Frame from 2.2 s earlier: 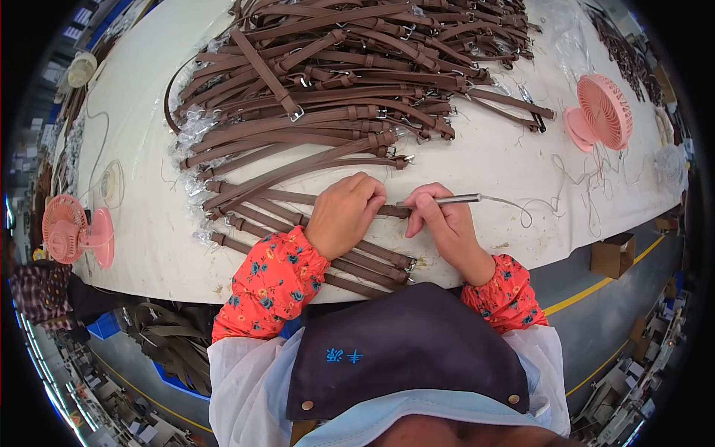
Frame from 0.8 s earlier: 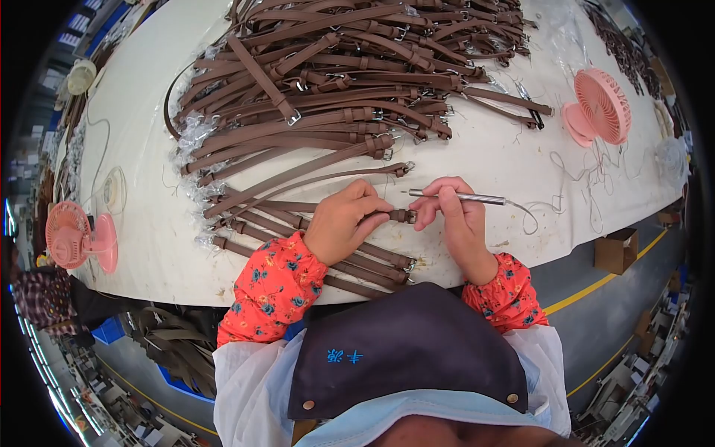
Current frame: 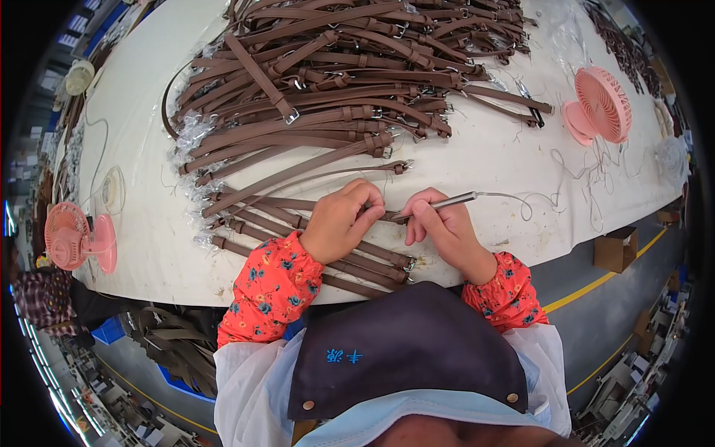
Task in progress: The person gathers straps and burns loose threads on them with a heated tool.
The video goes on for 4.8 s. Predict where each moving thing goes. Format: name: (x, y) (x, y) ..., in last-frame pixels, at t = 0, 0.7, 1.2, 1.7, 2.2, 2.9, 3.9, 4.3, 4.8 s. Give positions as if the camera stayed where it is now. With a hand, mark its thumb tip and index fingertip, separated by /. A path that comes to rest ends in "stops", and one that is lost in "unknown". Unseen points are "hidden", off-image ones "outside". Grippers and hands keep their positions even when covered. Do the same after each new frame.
silver heated pen tool: (442, 203) (444, 203) (444, 201) (443, 201) (460, 198) (449, 197) stops
brown buckled strap: (304, 179) (304, 179) (304, 179) (304, 179) (304, 179) (309, 216) stops
left hand: (379, 211)/(375, 207) (377, 215)/(373, 211) (377, 222)/(373, 218) (377, 223)/(375, 218) (375, 214)/(378, 205) (379, 218)/(378, 207) (380, 207)/(382, 200) (381, 206)/(382, 200) (382, 200)/(383, 194)
right hand: (416, 203)/(405, 216) (418, 201)/(406, 212) (419, 200)/(406, 212) (417, 200)/(405, 213) (444, 190)/(427, 189) (434, 193)/(416, 188) (428, 192)/(412, 206) stops

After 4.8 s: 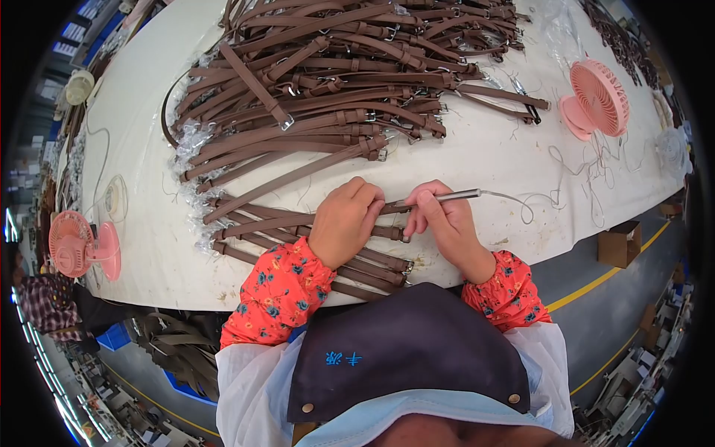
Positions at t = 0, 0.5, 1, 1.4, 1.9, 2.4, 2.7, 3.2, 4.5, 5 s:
left hand: (378, 203)/(379, 196) (375, 202)/(375, 197) (377, 217)/(375, 205) (375, 221)/(370, 212) (384, 210)/(384, 202) (378, 208)/(374, 205) stops
right hand: (422, 192)/(408, 205) (422, 193)/(406, 204) (433, 189)/(415, 194) (433, 189)/(415, 192) (438, 187)/(418, 186) (421, 196)/(406, 213) stops

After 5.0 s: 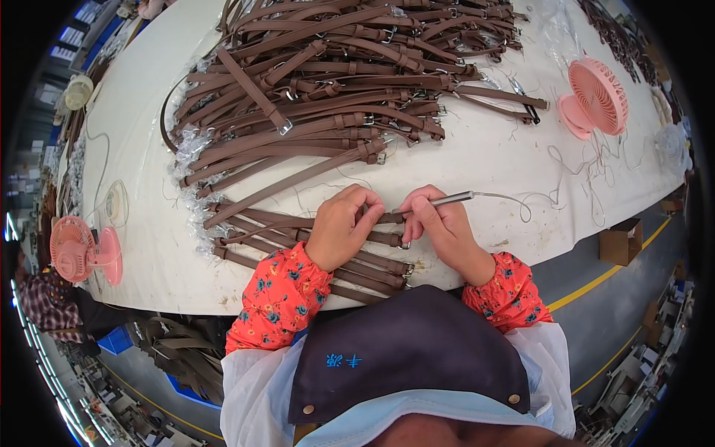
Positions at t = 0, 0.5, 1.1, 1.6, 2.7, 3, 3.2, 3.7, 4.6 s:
silver heated pen tool: (439, 201) (445, 200) (451, 199) (419, 209) (441, 188) (438, 192) (437, 194) stops
brown buckled strap: (294, 180) (294, 180) (303, 221) stops
left hand: (378, 209)/(374, 207) (378, 226)/(376, 221) (374, 222)/(380, 204) (383, 224)/(385, 205) (372, 215)/(370, 209) (373, 221)/(372, 214) (374, 219)/(372, 213) (374, 213)/(369, 208) (373, 210)/(369, 204)
right hand: (417, 199)/(402, 212) (431, 194)/(412, 202) (436, 194)/(421, 185) (402, 214)/(403, 194) (430, 183)/(410, 185) (426, 186)/(408, 192) (425, 188)/(407, 197) (415, 196)/(402, 216) (413, 196)/(401, 216)

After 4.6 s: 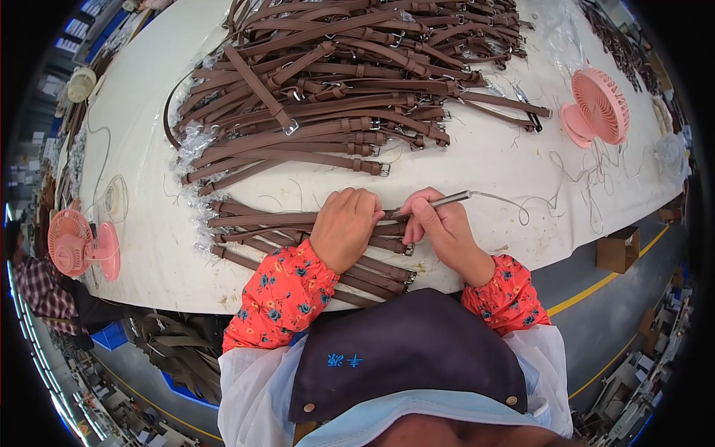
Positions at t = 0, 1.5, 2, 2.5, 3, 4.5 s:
right hand: (417, 200)/(404, 220) (420, 199)/(404, 212) (432, 194)/(414, 199) (433, 194)/(415, 196) (430, 195)/(412, 206) (429, 195)/(410, 207)

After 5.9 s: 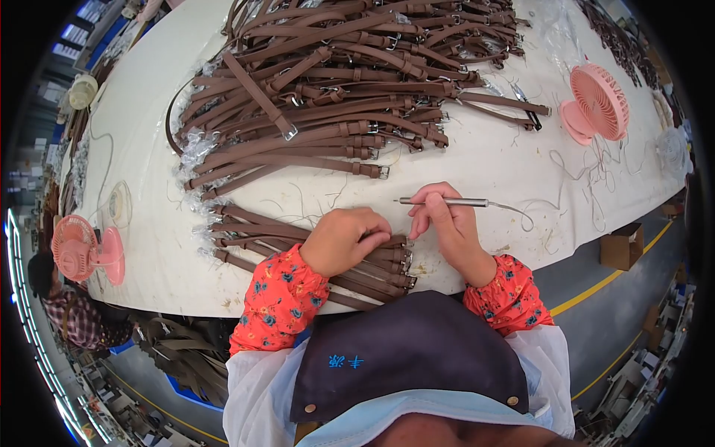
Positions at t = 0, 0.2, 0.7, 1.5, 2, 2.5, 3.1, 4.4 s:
silver heated pen tool: (444, 201) (446, 201) (433, 203) (434, 203) (423, 206) (421, 209) (454, 190) (443, 195)
brown buckled strap: (296, 161) (296, 161) (303, 189) (312, 200) stops
left hand: (380, 235)/(382, 227) (362, 209)/(371, 189) (385, 221)/(386, 204) (242, 169)/(233, 178) (386, 218)/(388, 193) (337, 207)/(341, 194) (382, 212)/(383, 205) (383, 203)/(385, 198)
right hand: (432, 195)/(414, 201) (434, 195)/(415, 197) (414, 205)/(412, 190) (412, 208)/(414, 192) (402, 217)/(406, 196) (406, 213)/(406, 198) (439, 190)/(424, 180) (426, 191)/(410, 206)

